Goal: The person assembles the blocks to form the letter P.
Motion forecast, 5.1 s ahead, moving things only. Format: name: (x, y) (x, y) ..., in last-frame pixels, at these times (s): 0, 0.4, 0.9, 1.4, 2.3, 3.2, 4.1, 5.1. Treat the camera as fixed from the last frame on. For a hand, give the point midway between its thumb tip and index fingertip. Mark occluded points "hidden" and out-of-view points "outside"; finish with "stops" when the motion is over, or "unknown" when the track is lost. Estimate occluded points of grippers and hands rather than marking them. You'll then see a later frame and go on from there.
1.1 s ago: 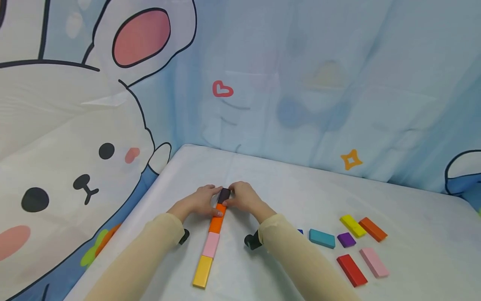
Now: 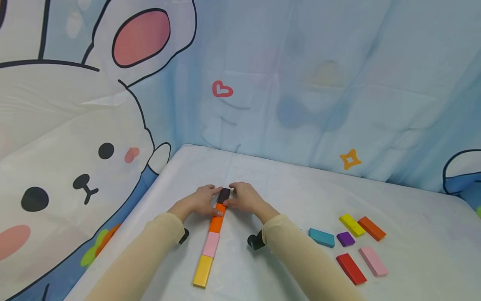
dark blue block: (297, 233) (297, 233) (297, 233) (297, 233) (291, 232) (291, 226) (289, 223) (276, 212)
right hand: (241, 194) (248, 193) (274, 197) (295, 209) (300, 230) (304, 228) (301, 220) (289, 207)

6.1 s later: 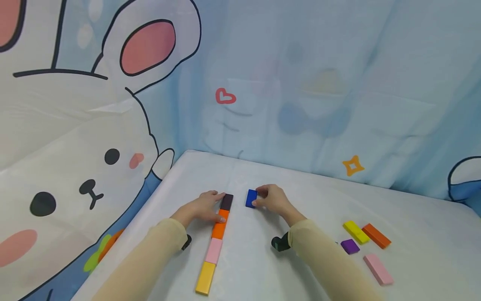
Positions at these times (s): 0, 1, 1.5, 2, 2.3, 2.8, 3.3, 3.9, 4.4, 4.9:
dark blue block: (252, 199) (240, 191) (237, 189) (232, 188) stops
right hand: (268, 194) (256, 188) (252, 186) (247, 185) stops

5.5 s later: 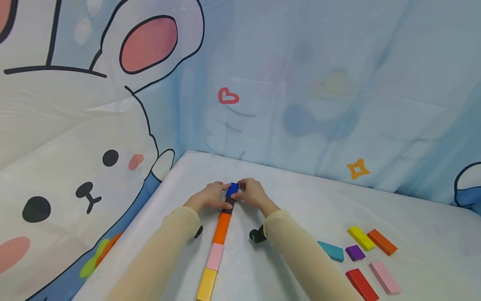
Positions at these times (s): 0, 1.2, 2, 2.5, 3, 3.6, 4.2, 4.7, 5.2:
teal block: (331, 251) (331, 251) (331, 251) (333, 253) (333, 253) (329, 246) (303, 227) (283, 212) (267, 203)
right hand: (248, 188) (292, 207) (330, 235) (345, 248) (351, 253) (347, 244) (322, 225) (302, 210) (287, 201)

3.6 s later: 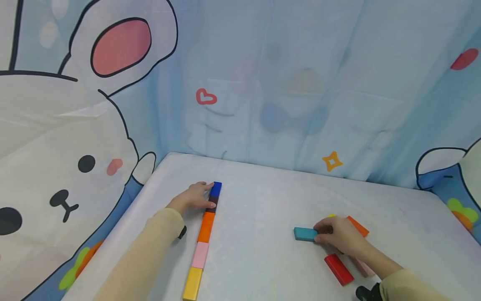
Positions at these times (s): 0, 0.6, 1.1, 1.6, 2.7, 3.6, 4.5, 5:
teal block: (306, 234) (282, 218) (264, 206) (249, 198) (232, 190) stops
right hand: (325, 231) (301, 216) (283, 204) (269, 196) (252, 187) stops

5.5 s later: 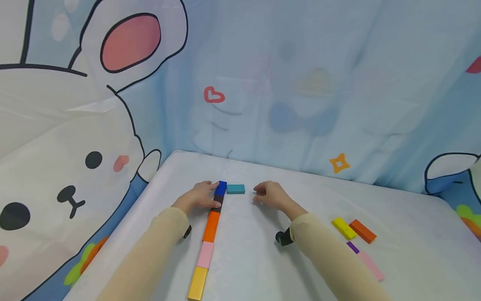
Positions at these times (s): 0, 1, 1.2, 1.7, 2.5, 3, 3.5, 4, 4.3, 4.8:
bright yellow block: hidden hidden (342, 230) (343, 228) (343, 228) (330, 221) (307, 213) (287, 206) (276, 201) (266, 197)
right hand: (267, 193) (324, 212) (337, 216) (355, 226) (362, 235) (350, 225) (327, 215) (307, 207) (297, 203) (286, 198)

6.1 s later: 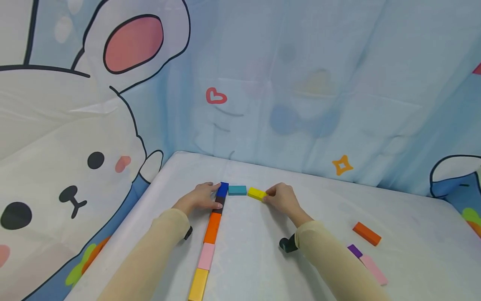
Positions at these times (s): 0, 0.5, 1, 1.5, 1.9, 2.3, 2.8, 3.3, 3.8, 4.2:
right hand: (278, 195) (277, 194) (277, 194) (277, 194) (277, 194) (277, 194) (280, 195) (296, 199) (328, 206) (356, 217)

